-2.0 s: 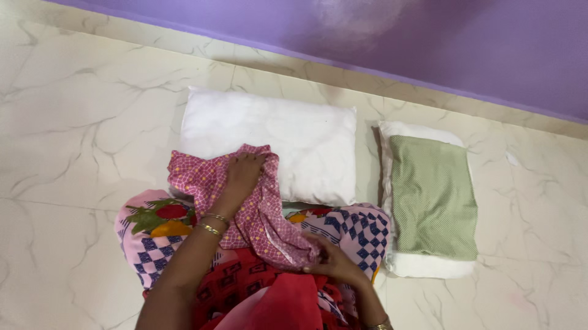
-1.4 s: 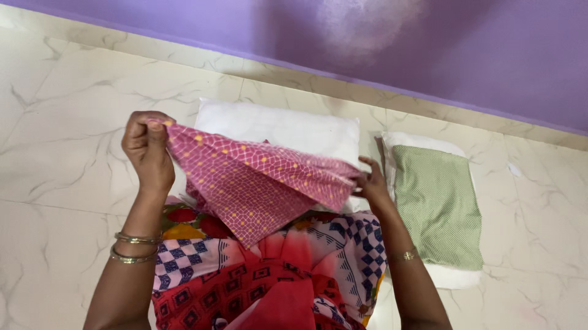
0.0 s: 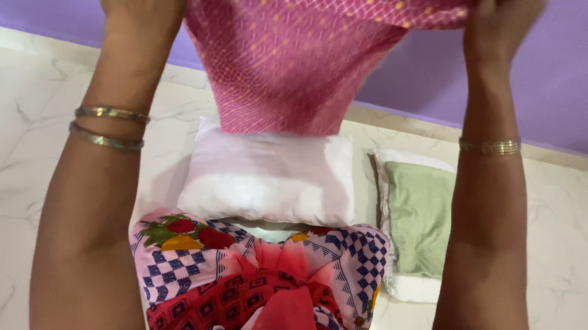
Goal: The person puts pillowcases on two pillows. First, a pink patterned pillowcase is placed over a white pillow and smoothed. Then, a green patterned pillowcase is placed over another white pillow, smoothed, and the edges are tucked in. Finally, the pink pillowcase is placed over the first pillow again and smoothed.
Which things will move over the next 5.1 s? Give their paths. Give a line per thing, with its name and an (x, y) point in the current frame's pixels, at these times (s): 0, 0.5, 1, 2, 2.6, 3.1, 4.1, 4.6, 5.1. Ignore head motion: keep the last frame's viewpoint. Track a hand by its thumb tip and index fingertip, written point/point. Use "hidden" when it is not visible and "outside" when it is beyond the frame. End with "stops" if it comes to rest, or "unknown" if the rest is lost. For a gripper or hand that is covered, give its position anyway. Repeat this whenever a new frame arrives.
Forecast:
pink patterned pillowcase: (289, 60) (275, 197) (273, 151) (266, 179) (275, 166) (300, 55) (283, 66) (275, 157) (276, 202)
right hand: outside (366, 256)/(362, 252) (382, 157)/(376, 155) (335, 224)/(335, 217) (350, 196)/(343, 199) (429, 87)/(427, 80) (405, 60)/(406, 43) (385, 220)/(379, 215) (365, 292)/(360, 292)

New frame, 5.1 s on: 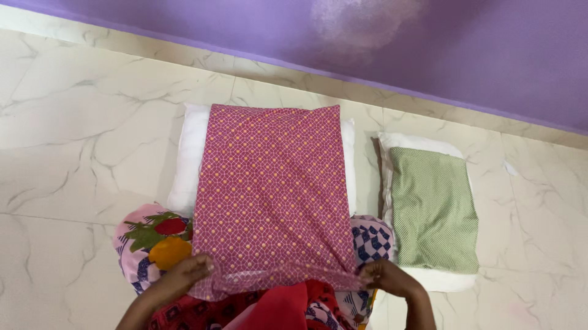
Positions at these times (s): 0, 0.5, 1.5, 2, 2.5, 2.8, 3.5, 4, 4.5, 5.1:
pink patterned pillowcase: (274, 192) (277, 141) (289, 145) (286, 162) stops
left hand: (211, 264)/(211, 270) (203, 81)/(206, 85) (236, 139)/(230, 135) (223, 179)/(206, 171) (295, 157)/(290, 129) (273, 147)/(264, 128) (243, 143)/(221, 127) (272, 127)/(266, 113) (270, 138)/(260, 121) (223, 141)/(203, 129)
right hand: (365, 282)/(360, 281) (361, 121)/(360, 118) (347, 164)/(350, 161) (341, 196)/(355, 185) (278, 140)/(288, 122) (281, 147)/(292, 132) (331, 150)/(347, 138) (309, 120)/(325, 106) (282, 136)/(292, 124) (342, 150)/(356, 143)

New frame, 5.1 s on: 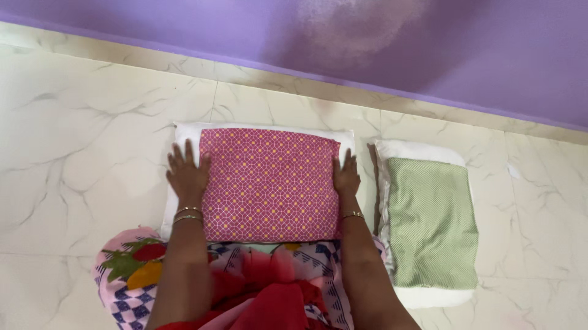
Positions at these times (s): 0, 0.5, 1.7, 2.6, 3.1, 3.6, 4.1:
pink patterned pillowcase: (269, 186) (269, 186) (269, 186) (269, 186) (269, 186) (262, 162) (325, 136)
white pillow: (262, 185) (262, 185) (262, 185) (262, 185) (262, 185) (258, 169) (315, 145)
left hand: (206, 155)/(185, 142) (250, 172)/(248, 156) (207, 187)/(187, 171) (183, 188)/(160, 190) (238, 238)/(220, 222) (259, 193)/(219, 181) (321, 176)/(315, 162)
right hand: (334, 158)/(349, 150) (308, 170)/(322, 152) (346, 186)/(361, 176) (326, 192)/(346, 180) (351, 192)/(365, 187) (324, 222)/(342, 204) (397, 222)/(422, 212)

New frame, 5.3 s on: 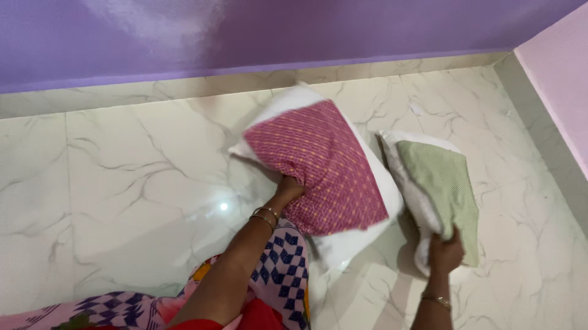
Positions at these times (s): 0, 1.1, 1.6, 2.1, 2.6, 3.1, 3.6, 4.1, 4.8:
pink patterned pillowcase: (322, 170) (354, 184) (350, 182) (321, 223) stops
white pillow: (322, 174) (356, 198) (355, 191) (330, 227) stops
green checked pillowcase: (443, 194) (162, 193) (146, 192) (145, 196) (153, 194) (171, 226) (188, 218) outside (1, 235)
white pillow: (430, 200) (130, 221) (65, 250) outside stops
left hand: (308, 188)/(297, 172) (71, 247)/(70, 237) (80, 246)/(58, 238) (62, 217)/(60, 212) (57, 221)/(33, 214) (177, 272)/(174, 260) (97, 186)/(100, 180) outside (127, 236)/(79, 212)
right hand: (435, 231)/(453, 221) (279, 211)/(283, 193) (317, 211)/(333, 198) (188, 259)/(187, 240) (203, 253)/(199, 242) (238, 237)/(218, 232) (246, 258)/(256, 233) (166, 225)/(176, 193) (230, 224)/(226, 179)

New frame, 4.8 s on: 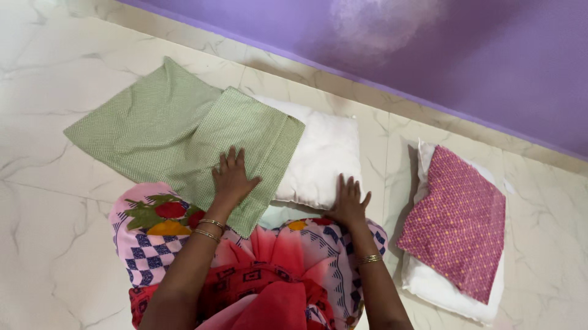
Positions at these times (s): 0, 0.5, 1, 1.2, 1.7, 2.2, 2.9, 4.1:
green checked pillowcase: (195, 142) (214, 146) (206, 139) stops
white pillow: (289, 154) (335, 163) (352, 258) (353, 255) (340, 240) stops
left hand: (261, 181)/(239, 149) (236, 156)/(216, 150) (253, 167)/(238, 146) (264, 193)/(262, 175) (256, 219)/(256, 188) (254, 194)/(253, 186) (258, 198)/(260, 189) (256, 188)/(256, 188)
right hand: (327, 209)/(345, 171) (374, 184)/(384, 164) outside/(387, 309) (369, 236)/(363, 212) (363, 178)/(379, 182) (369, 179)/(382, 181) (368, 179)/(380, 184) (368, 179)/(378, 184)

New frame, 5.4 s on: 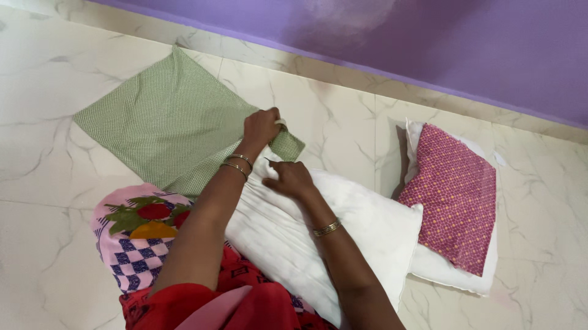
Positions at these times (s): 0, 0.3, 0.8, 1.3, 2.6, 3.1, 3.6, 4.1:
green checked pillowcase: (184, 126) (187, 124) (182, 125) (211, 143) (213, 125) (208, 139) (213, 150) (201, 145)
white pillow: (322, 240) (327, 235) (325, 236) (326, 243) (335, 228) (333, 224) (328, 236) (309, 246)
left hand: (281, 127)/(276, 121) (266, 140)/(270, 130) (259, 136)/(260, 135) (274, 186)/(278, 179) (227, 189)/(223, 174) (245, 208)/(241, 201) (257, 224)/(259, 213) (263, 151)/(267, 140)
right hand: (266, 181)/(273, 162) (284, 160)/(291, 141) (275, 169)/(282, 156) (283, 167)/(289, 161) (279, 155)/(276, 146) (244, 186)/(248, 167) (312, 169)/(322, 166) (288, 192)/(296, 187)

